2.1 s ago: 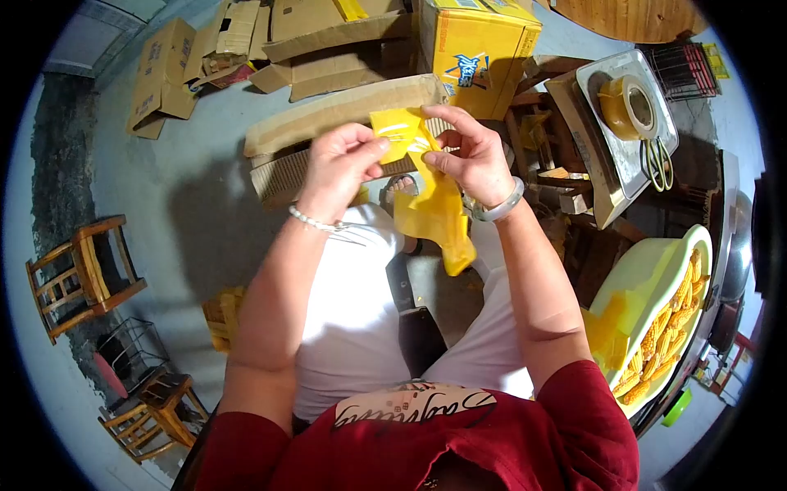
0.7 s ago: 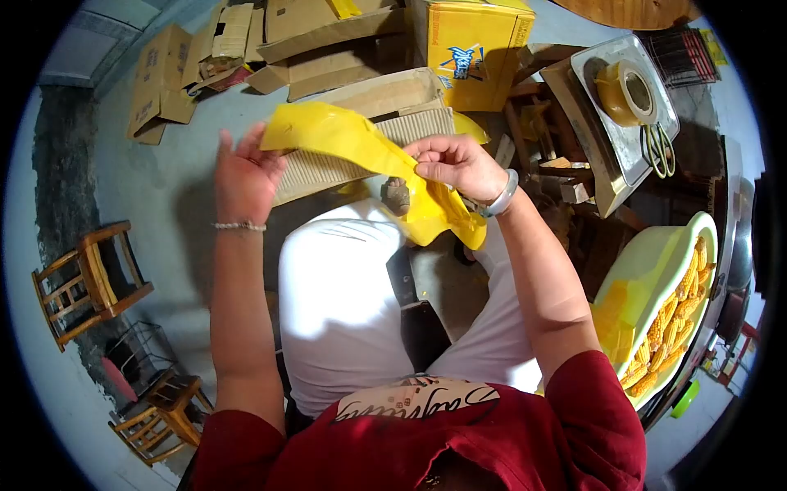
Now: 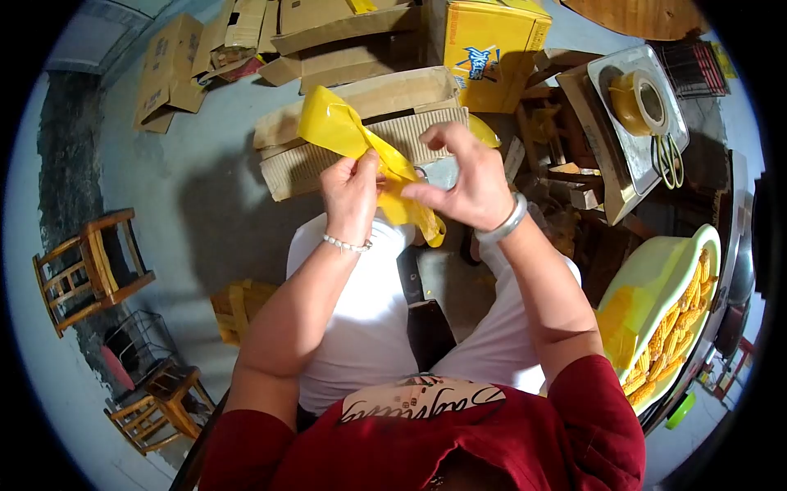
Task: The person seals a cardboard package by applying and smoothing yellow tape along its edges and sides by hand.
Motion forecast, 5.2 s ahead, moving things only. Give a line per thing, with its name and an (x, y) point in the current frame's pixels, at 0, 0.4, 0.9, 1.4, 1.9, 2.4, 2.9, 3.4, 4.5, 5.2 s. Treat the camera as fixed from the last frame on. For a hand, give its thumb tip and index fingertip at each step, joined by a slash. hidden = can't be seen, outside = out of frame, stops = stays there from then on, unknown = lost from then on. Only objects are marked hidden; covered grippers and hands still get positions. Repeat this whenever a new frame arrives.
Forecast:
long strip of yellow tape: (374, 153) (387, 158) (407, 171) (397, 153) (404, 155) (435, 184) (428, 186) (414, 172) (362, 142) (369, 138)
left hand: (373, 148)/(381, 154) (382, 153)/(387, 160) (385, 155)/(389, 147) (393, 161)/(399, 154) (411, 167)/(411, 162) (405, 167)/(413, 162) (412, 150)/(420, 139) (361, 135)/(363, 129) (318, 130)/(341, 121) (335, 128)/(364, 116)
right hand: (414, 186)/(431, 141) (422, 176)/(426, 170) (443, 169)/(436, 170) (418, 174)/(424, 156) (422, 163)/(428, 155) (443, 152)/(435, 151) (438, 150)/(437, 153) (463, 126)/(437, 119) (388, 184)/(398, 174) (398, 158)/(399, 148)

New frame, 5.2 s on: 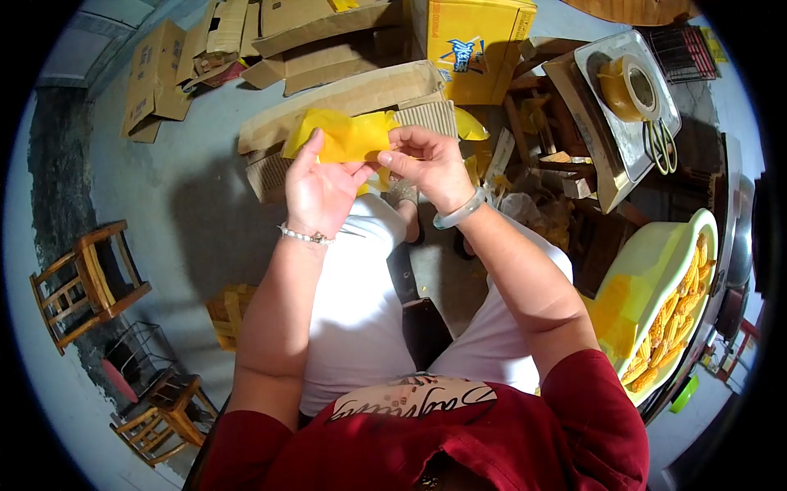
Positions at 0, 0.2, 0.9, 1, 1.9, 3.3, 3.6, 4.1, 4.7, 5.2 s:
long strip of yellow tape: (350, 137) (358, 137) (370, 145) (370, 145) (376, 133) (379, 130) (384, 137) (385, 141) (374, 138) (296, 138)
crumpled scrap of yellow tape: hidden hidden (448, 97) (446, 96) (450, 90) (444, 122) (479, 153) (482, 158) (485, 157) (501, 162)
left hand: (315, 129)/(345, 116) (312, 129)/(345, 113) (317, 129)/(356, 113) (318, 132)/(353, 120) (311, 130)/(347, 111) (305, 129)/(347, 112) (317, 130)/(352, 115) (316, 134)/(343, 124) (298, 137)/(308, 127) (256, 139)/(269, 126)
right hand: (381, 156)/(383, 146) (400, 140)/(391, 136) (433, 110)/(418, 122) (436, 108)/(423, 122) (462, 113)/(456, 123) (447, 130)/(444, 136) (482, 129)/(482, 133) (487, 135)/(490, 132) (500, 137)/(504, 136) (532, 187)/(537, 183)

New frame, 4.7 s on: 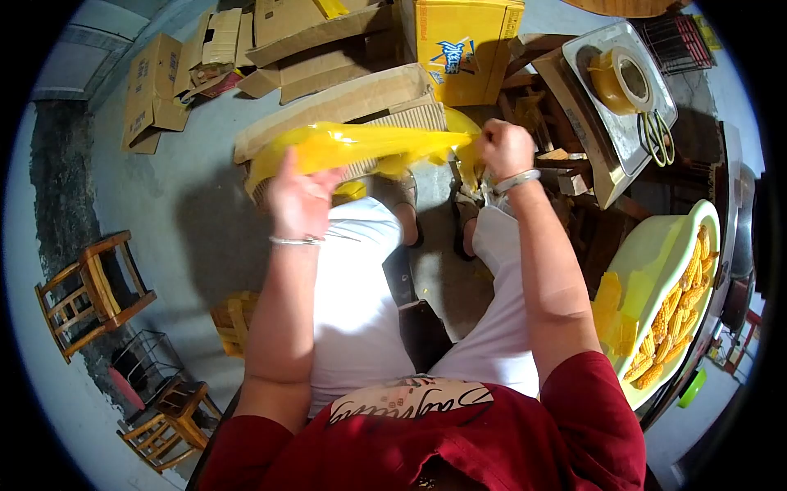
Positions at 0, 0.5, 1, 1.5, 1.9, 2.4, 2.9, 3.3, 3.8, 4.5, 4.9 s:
long strip of yellow tape: (363, 144) (287, 147) (288, 156) (288, 157) (301, 157) (331, 148) (382, 142) (388, 124) (349, 152) (329, 124) (338, 127)
crumpled scrap of yellow tape: (470, 157) (493, 161) (481, 170) (439, 161) (439, 161) (439, 161) (439, 161) (439, 161) (439, 161) hidden hidden
left hand: (287, 147)/(297, 136) (247, 150)/(260, 137) (252, 152)/(257, 140) (258, 153)/(260, 140) (282, 162)/(284, 150) (304, 201)/(306, 181) (312, 227)/(321, 217) (286, 220)/(300, 210) (250, 201)/(248, 193) (227, 173)/(234, 166) (240, 170)/(245, 166)
right hand: (491, 137)/(494, 136) (528, 185)/(533, 181) (523, 165)/(525, 156) (513, 151)/(507, 149) (336, 85)/(359, 72) (359, 66)/(366, 64) (458, 58)/(456, 59) (502, 43)/(500, 43) (473, 101)/(468, 102) (447, 78)/(440, 74) (448, 88)/(445, 85)

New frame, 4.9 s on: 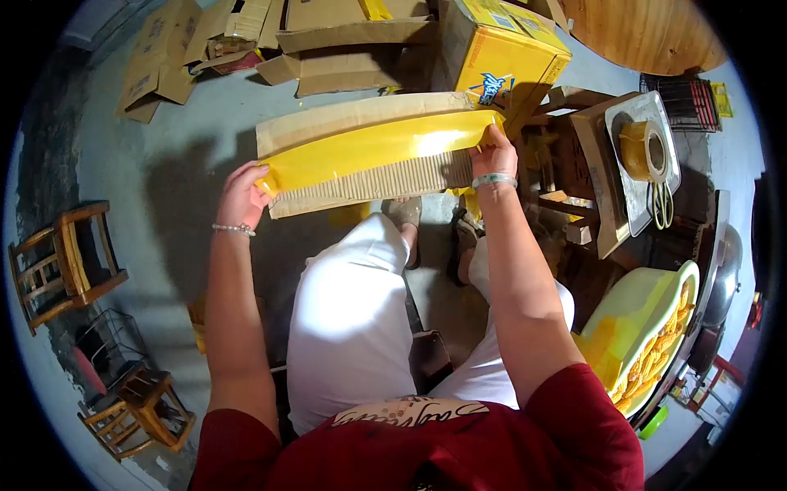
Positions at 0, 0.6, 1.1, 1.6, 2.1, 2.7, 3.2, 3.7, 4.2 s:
right hand: (492, 125)/(488, 121) (488, 134)/(487, 134) (482, 131)/(483, 130) (479, 128)/(483, 127) (479, 125)/(481, 127) (477, 126)/(478, 128) (476, 126)/(476, 125) (479, 129)/(481, 130) (479, 132)/(485, 132)

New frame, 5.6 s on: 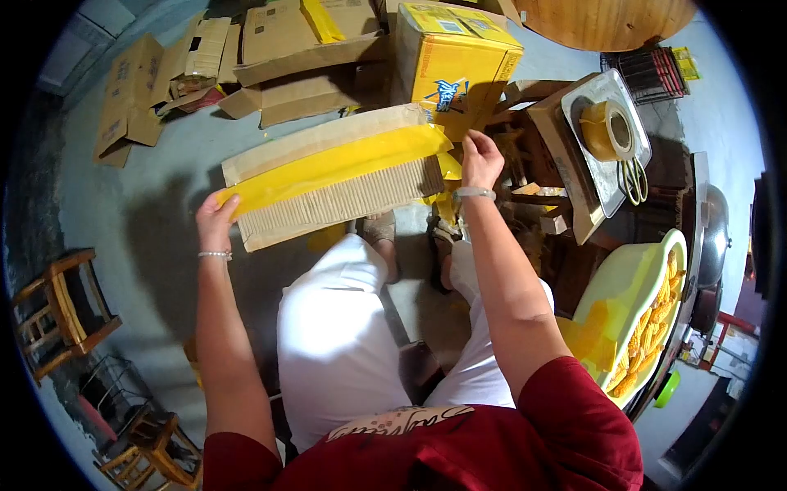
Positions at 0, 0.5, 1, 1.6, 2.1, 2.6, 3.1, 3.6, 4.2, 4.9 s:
right hand: (465, 139)/(468, 135) (445, 126)/(441, 130) (444, 120)/(439, 121) (446, 115)/(442, 119) (441, 141)/(446, 131) (436, 144)/(437, 130) (437, 138)/(436, 124) (432, 141)/(434, 129) (434, 143)/(454, 125) (430, 152)/(427, 139)

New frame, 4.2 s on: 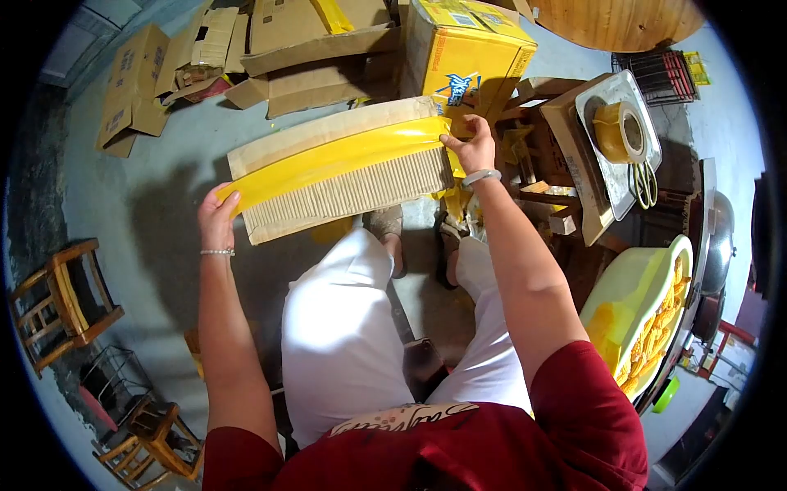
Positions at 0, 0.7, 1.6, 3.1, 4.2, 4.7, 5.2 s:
long strip of yellow tape: (338, 158) (337, 159) (335, 159) (337, 157) (325, 162) (327, 161) (320, 164)
right hand: (444, 137)/(466, 120) (440, 147)/(438, 133) (443, 125)/(443, 121) (429, 157)/(440, 138) (405, 115)/(389, 114) (415, 108)/(412, 91) (391, 177)/(375, 151)

